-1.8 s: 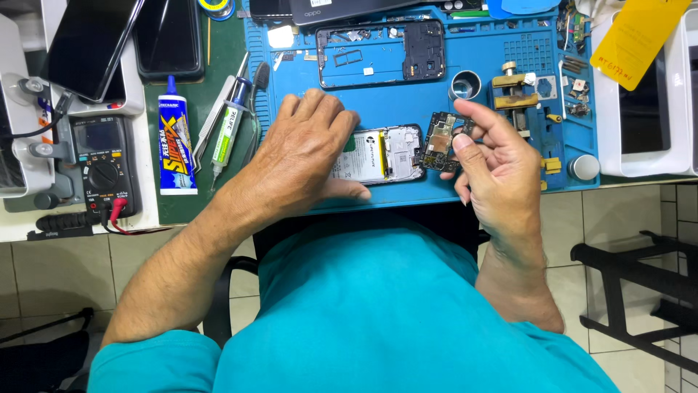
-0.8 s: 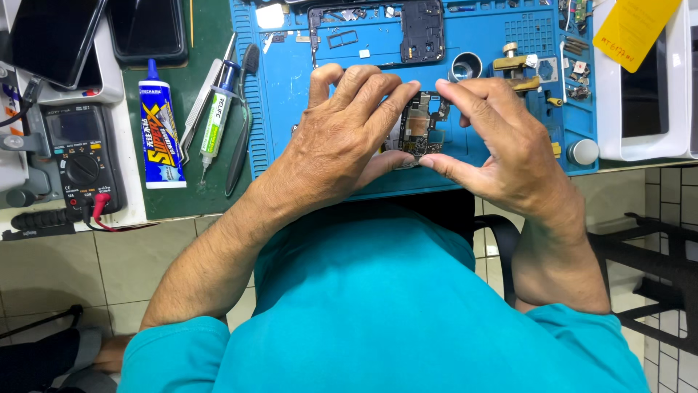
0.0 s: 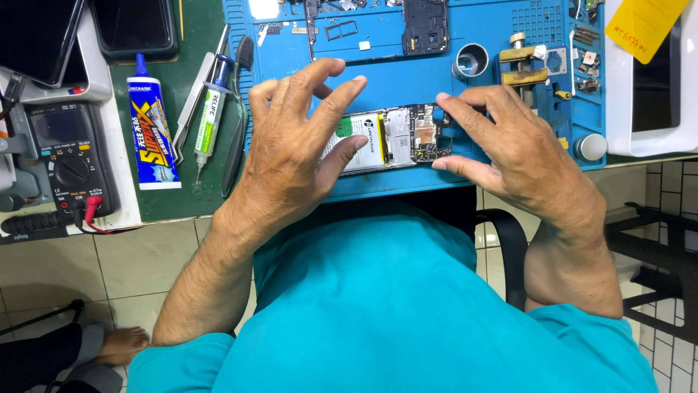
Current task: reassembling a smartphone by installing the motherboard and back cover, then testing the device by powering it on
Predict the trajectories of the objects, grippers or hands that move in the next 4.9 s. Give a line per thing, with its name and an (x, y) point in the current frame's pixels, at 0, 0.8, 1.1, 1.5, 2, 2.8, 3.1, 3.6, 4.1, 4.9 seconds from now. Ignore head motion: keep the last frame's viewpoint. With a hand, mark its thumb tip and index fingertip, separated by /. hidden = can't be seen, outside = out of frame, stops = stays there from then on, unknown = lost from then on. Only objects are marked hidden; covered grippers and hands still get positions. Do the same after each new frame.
black motherboard with copper shield: (429, 133) (405, 137) stops
left hand: (363, 136)/(359, 84) (388, 173)/(377, 110) (392, 174)/(373, 107) (392, 176)/(376, 108) (401, 169)/(389, 116) (401, 161)/(395, 116) (401, 159)/(399, 122) (401, 156)/(396, 125) (397, 160)/(394, 124) (397, 163)/(396, 122)
right hand: (440, 166)/(444, 96) (419, 171)/(417, 101) (420, 170)/(421, 99) (420, 171)/(416, 100) (414, 169)/(415, 101) (412, 167)/(411, 100) (412, 168)/(419, 93) (404, 163)/(415, 121) (418, 159)/(414, 121) (421, 159)/(412, 118)

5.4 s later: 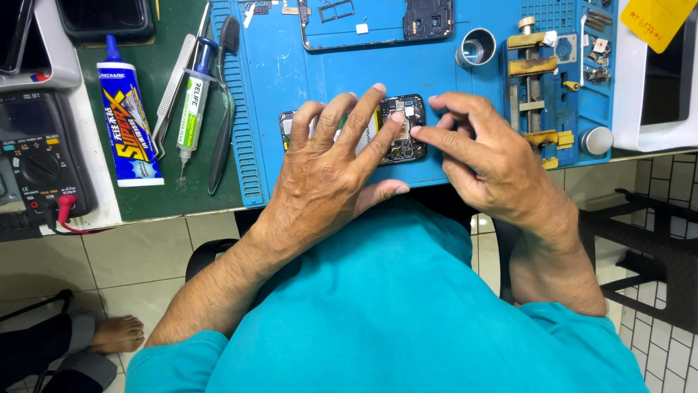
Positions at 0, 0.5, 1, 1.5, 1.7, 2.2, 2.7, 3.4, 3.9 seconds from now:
left hand: (414, 187)/(398, 117) (413, 182)/(396, 131) (414, 181)/(400, 127) (416, 175)/(400, 126) (416, 173)/(402, 124) (405, 161)/(384, 119) (407, 166)/(389, 120) (412, 168)/(388, 118) (412, 173)/(384, 115)
right hand: (450, 144)/(417, 130) (443, 146)/(420, 140) (445, 143)/(418, 138) (454, 135)/(417, 135) (453, 132)/(419, 133) (451, 132)/(421, 134) (452, 133)/(419, 131) (453, 135)/(409, 117) (452, 135)/(410, 118)

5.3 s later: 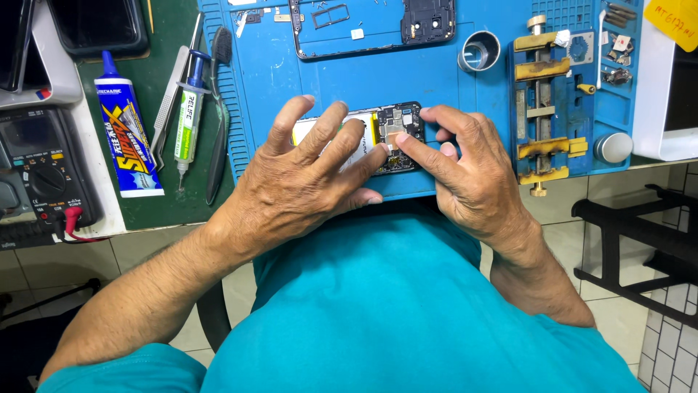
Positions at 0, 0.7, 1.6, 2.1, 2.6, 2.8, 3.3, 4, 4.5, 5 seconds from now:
left hand: (387, 196)/(381, 142) (387, 196)/(383, 143) (383, 193)/(378, 146) (384, 194)/(381, 145) (382, 199)/(379, 146) (383, 201)/(381, 155) (387, 203)/(381, 159) (386, 207)/(381, 157) (396, 212)/(386, 162) (417, 222)/(409, 166)
right hand: (443, 149)/(400, 133) (444, 150)/(403, 133) (441, 149)/(400, 135) (445, 150)/(402, 136) (444, 150)/(402, 136) (441, 151)/(402, 136) (442, 151)/(400, 137) (444, 149)/(401, 138) (458, 151)/(425, 145) (453, 155)/(428, 159)

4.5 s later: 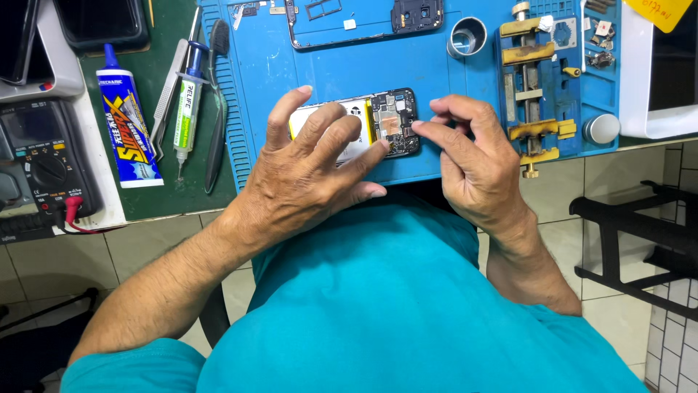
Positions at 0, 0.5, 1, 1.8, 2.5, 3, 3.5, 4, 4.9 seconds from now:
black phone back frame with camera lenses: (365, 15) (365, 15) (365, 15) (365, 15) (365, 15) (365, 15) outside (365, 5) (365, 47)
left hand: (392, 190)/(381, 140) (413, 197)/(404, 144) (416, 199)/(405, 142) (417, 195)/(403, 140) (415, 196)/(400, 142) (408, 182)/(394, 127) (306, 26)/(307, 37) (318, 41)/(320, 52) (323, 134)/(321, 118)
right hand: (451, 130)/(419, 124) (446, 134)/(422, 138) (451, 134)/(423, 137) (446, 146)/(417, 138) (448, 144)/(418, 139) (447, 143)/(416, 141) (454, 136)/(425, 134) (445, 122)/(433, 99) (403, 100)/(405, 77)

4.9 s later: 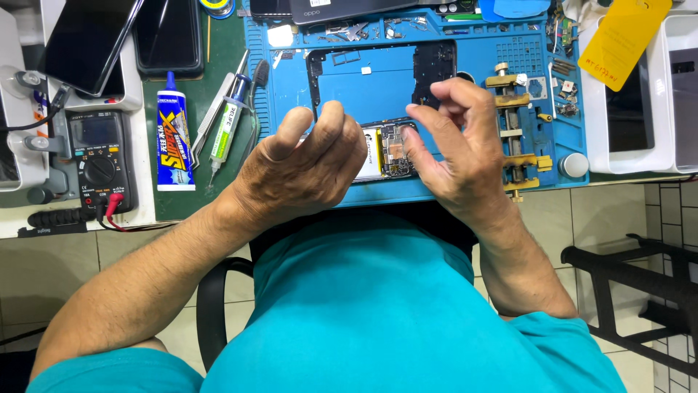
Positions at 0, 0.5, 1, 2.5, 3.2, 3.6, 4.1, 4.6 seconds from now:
black phone back frame with camera lenses: (382, 83) (386, 113) (370, 146) (405, 120) (358, 132) (353, 149) stops
left hand: (349, 140)/(346, 131) (335, 132)/(323, 148) (312, 124)/(313, 124) (369, 151)/(388, 120) (350, 172)/(325, 93) (357, 184)/(341, 111) (355, 188)/(339, 116) (355, 187)/(340, 117)
right hand: (409, 126)/(412, 107) (465, 126)/(463, 121) (448, 149)/(451, 125) (412, 109)/(443, 67) (478, 113)/(489, 85) (437, 147)/(437, 126) (410, 163)/(413, 128) (408, 161)/(411, 127)

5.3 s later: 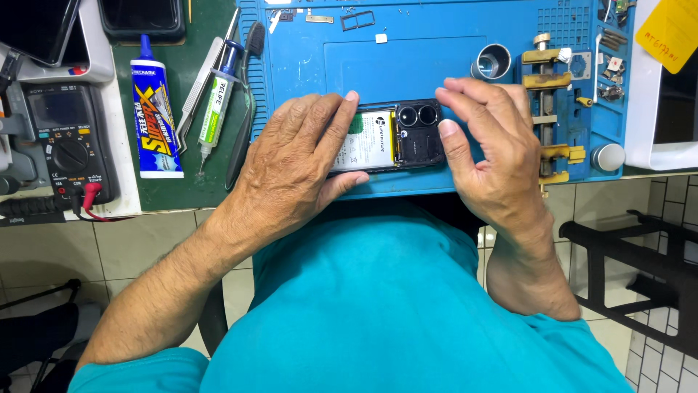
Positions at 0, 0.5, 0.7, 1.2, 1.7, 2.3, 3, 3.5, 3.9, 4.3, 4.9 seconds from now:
smartphone body with white battery: (369, 140) (369, 140) (369, 140) (369, 140) (369, 140) (370, 139) (370, 158) (357, 144) (357, 131) (377, 124) (397, 116)
black phone back frame with camera lenses: (368, 138) (368, 137) (369, 136) (368, 136) (370, 135) (369, 138) (371, 157) (360, 142) (360, 130) (381, 121) (399, 111)
left hand: (371, 178)/(352, 96) (367, 180)/(352, 97) (367, 179)/(353, 97) (372, 171)/(356, 95) (375, 162)/(361, 94) (376, 172)/(355, 97) (376, 177)/(372, 134) (367, 172)/(342, 106) (366, 168)/(334, 93) (386, 163)/(346, 88) (345, 117)/(343, 133)
right hand: (447, 119)/(440, 91) (452, 122)/(447, 92) (438, 136)/(437, 98) (425, 161)/(433, 101) (417, 161)/(434, 98) (422, 163)/(433, 93) (442, 136)/(442, 138) (424, 167)/(431, 175) (429, 148)/(431, 154) (402, 159)/(410, 177) (426, 138)/(414, 138)

